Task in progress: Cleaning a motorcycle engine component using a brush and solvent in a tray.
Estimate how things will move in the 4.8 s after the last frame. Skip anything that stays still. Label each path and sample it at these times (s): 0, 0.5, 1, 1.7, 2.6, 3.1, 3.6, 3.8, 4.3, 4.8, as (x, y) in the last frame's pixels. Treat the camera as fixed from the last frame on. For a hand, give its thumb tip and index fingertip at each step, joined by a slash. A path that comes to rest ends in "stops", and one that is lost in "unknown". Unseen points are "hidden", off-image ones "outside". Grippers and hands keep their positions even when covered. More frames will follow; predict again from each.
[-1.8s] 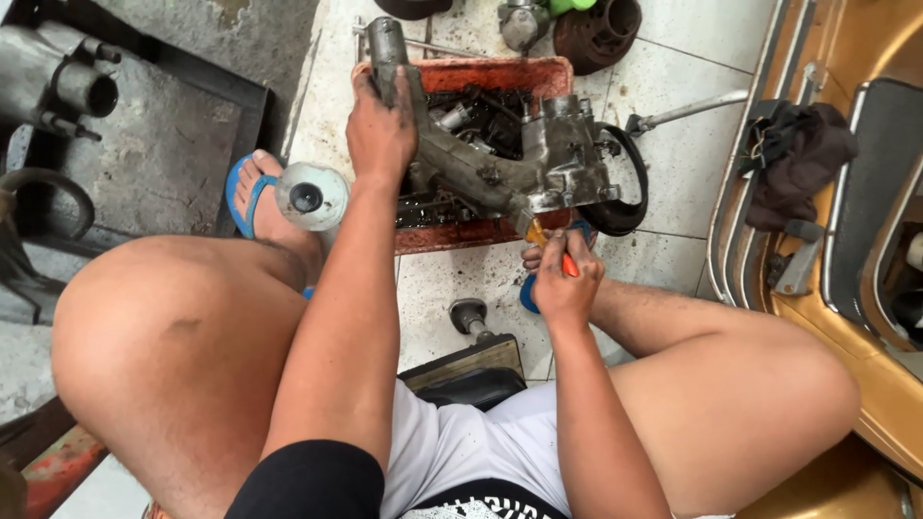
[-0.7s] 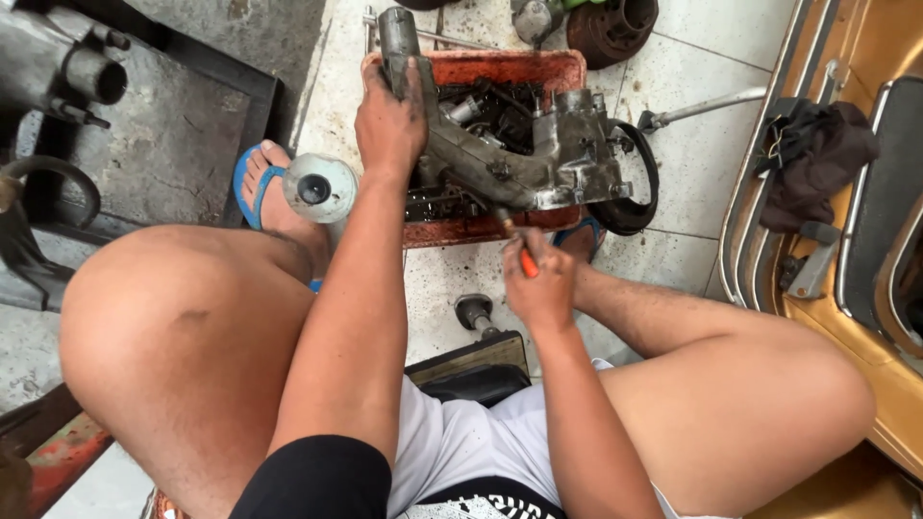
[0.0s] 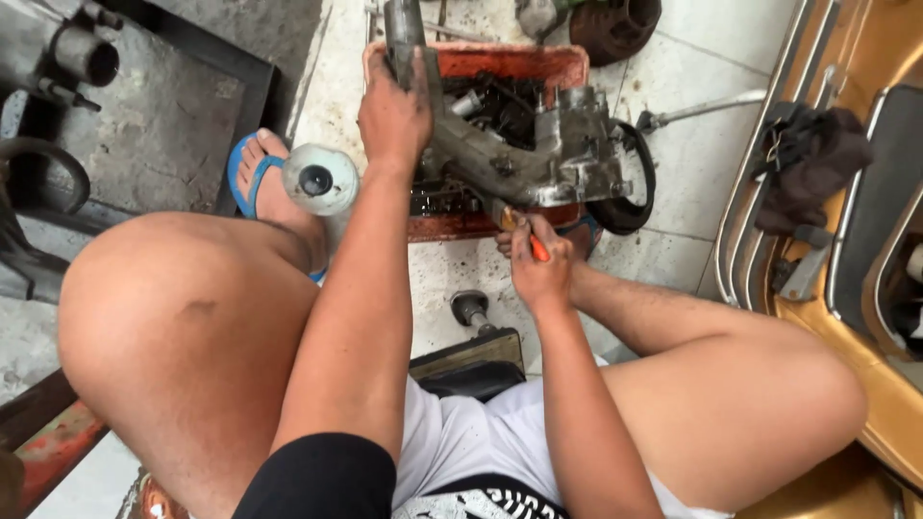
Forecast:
orange-handled paintbrush: (521, 231) (502, 236) (494, 234) (491, 238) (492, 235) (493, 236) (495, 245) (492, 243) (531, 231) (596, 121)
left hand: (419, 53)/(397, 59) (417, 53)/(401, 61) (419, 54)/(397, 64) (416, 55)/(402, 65) (418, 55)/(392, 61) (415, 51)/(388, 53) (418, 52)/(393, 55) (416, 46)/(387, 44) (414, 55)/(388, 58) (414, 54)/(392, 60)
right hand: (524, 224)/(514, 227) (498, 236)/(495, 236) (492, 236)/(489, 233) (484, 246)/(485, 254) (485, 241)/(488, 251) (486, 242)/(491, 248) (487, 247)/(487, 242) (488, 248)/(487, 252) (523, 231)/(526, 219) (593, 126)/(598, 114)

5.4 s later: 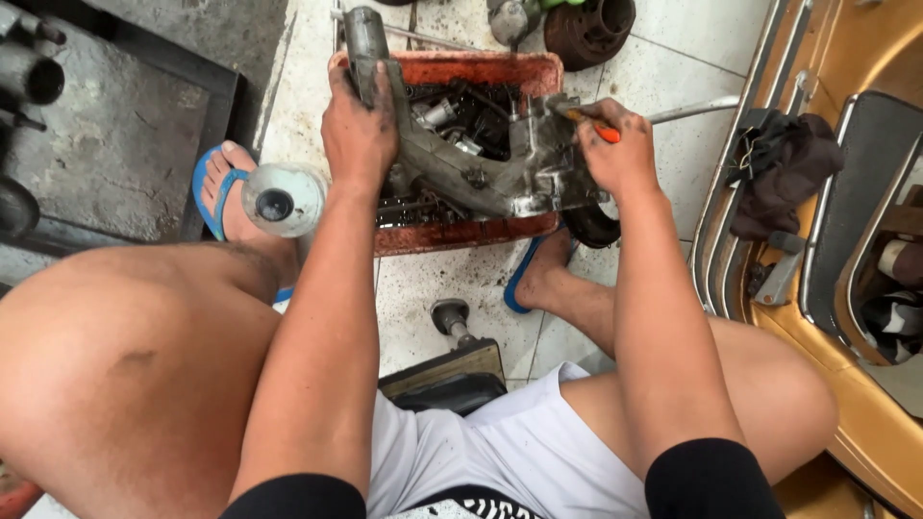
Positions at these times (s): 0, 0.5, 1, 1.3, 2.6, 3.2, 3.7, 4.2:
orange-handled paintbrush: (586, 121) (532, 194) (381, 258) hidden hidden (567, 148) (570, 138) (577, 99)
left hand: (382, 71)/(355, 73) (385, 65)/(361, 66) (381, 66)/(359, 67) (379, 66)/(346, 50) (383, 67)/(349, 57) (389, 65)/(362, 65) (396, 69)/(373, 81) (392, 73)/(365, 77)
right hand: (587, 126)/(579, 130) (530, 189)/(518, 188) (394, 264)/(380, 239) (375, 216)/(384, 211) (378, 216)/(376, 219) (560, 150)/(564, 140) (560, 139)/(562, 135) (569, 103)/(571, 97)

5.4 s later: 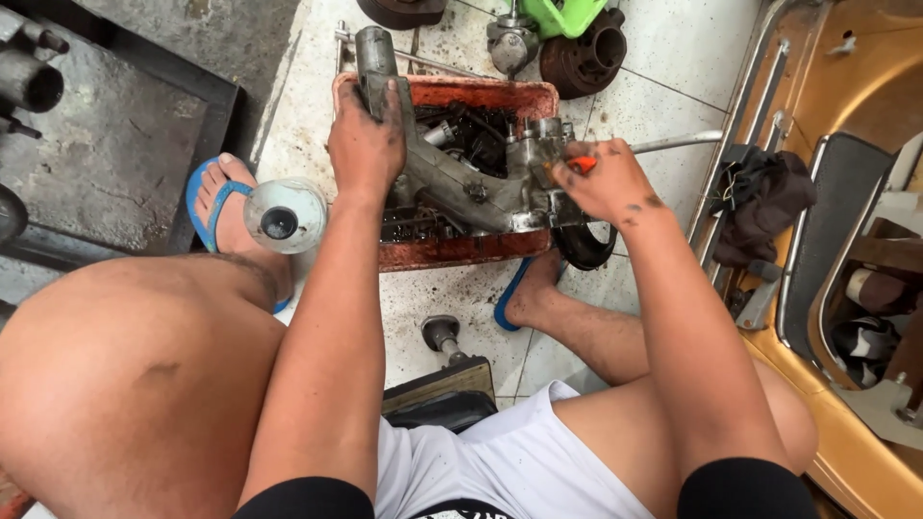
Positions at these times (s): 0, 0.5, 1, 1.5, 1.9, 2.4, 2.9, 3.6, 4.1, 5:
orange-handled paintbrush: (564, 166) (578, 188) (569, 201) (572, 193) (571, 192) (578, 185) (587, 179) (584, 184) (586, 215) (580, 234)
right hand: (553, 169)/(565, 158) (569, 202)/(564, 186) (565, 195)/(559, 200) (568, 191)/(564, 197) (569, 190)/(565, 197) (569, 189)/(566, 202) (574, 182)/(568, 184) (567, 180)/(563, 189) (577, 206)/(572, 216) (579, 233)/(581, 247)

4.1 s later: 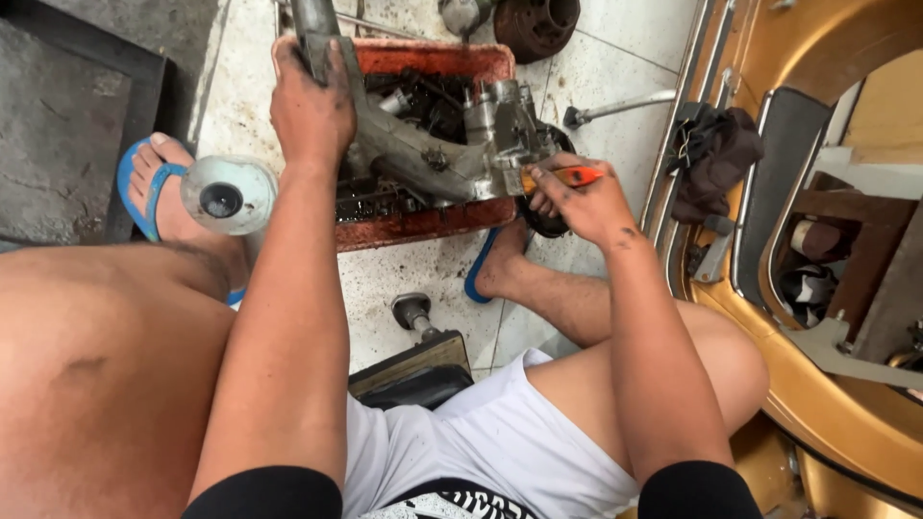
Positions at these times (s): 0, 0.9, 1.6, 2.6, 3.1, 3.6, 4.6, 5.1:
grey metal engine crankcase: (434, 163) (431, 165) (433, 165) (433, 163) (432, 164) (432, 163) (429, 166) (409, 157)
orange-handled paintbrush: (545, 179) (541, 199) (554, 168) (543, 185) (537, 186) (514, 200) (441, 237) (506, 192)
left hand: (335, 46)/(305, 52) (334, 50)/(304, 61) (333, 50)/(308, 58) (336, 52)/(300, 56) (333, 47)/(294, 49) (330, 46)/(306, 53) (382, 99)/(306, 54) (352, 88)/(268, 54)
right hand: (536, 171)/(531, 182) (539, 198)/(542, 212) (541, 160)/(535, 162) (537, 178)/(527, 180) (524, 186)/(515, 186) (502, 195)/(497, 202) (436, 233)/(427, 219) (501, 180)/(495, 178)

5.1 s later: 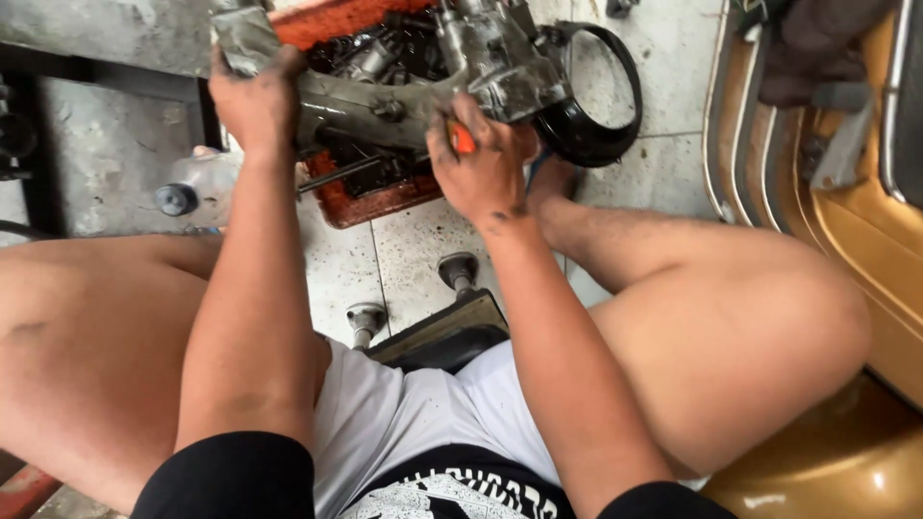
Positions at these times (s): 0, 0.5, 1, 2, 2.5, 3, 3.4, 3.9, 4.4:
grey metal engine crankcase: (389, 111) (389, 108) (382, 109) (397, 109) stops
orange-handled paintbrush: (454, 127) (460, 92) (440, 87) (482, 91) (499, 74) (531, 47) (568, 55) (500, 32) outside
left hand: (295, 53)/(221, 43) (301, 54)/(219, 46) (303, 51)/(221, 42) (341, 86)/(337, 55) (341, 113)/(370, 57) (351, 105)/(366, 61) stops
right hand: (441, 115)/(440, 114) (460, 82)/(460, 93) (439, 79)/(438, 85) (469, 82)/(470, 96) (489, 74)/(488, 63) (516, 46)/(513, 54) (553, 47)/(551, 51) (486, 37)/(489, 46) outside

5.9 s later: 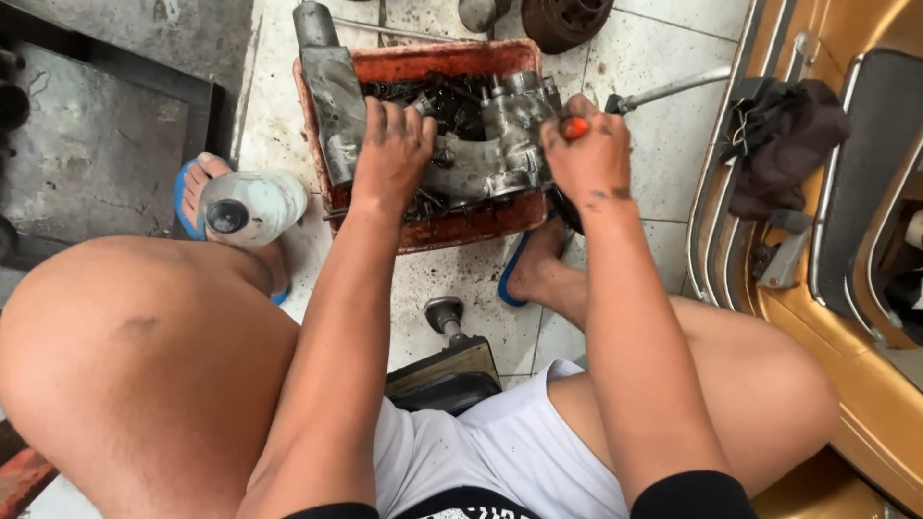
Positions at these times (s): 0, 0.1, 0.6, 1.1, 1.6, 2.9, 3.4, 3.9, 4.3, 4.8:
orange-handled paintbrush: (565, 130) (553, 143) (424, 271) (436, 262) (449, 253) (569, 136) (594, 154) (597, 151) (578, 152) (578, 169)
right hand: (549, 137)/(554, 135) (542, 142)/(545, 141) (430, 274)/(417, 260) (374, 247)/(375, 223) (451, 263)/(451, 252) (565, 144)/(556, 145) (591, 147)/(582, 159) (586, 144)/(575, 149) (570, 148)/(565, 159) (565, 164)/(561, 175)

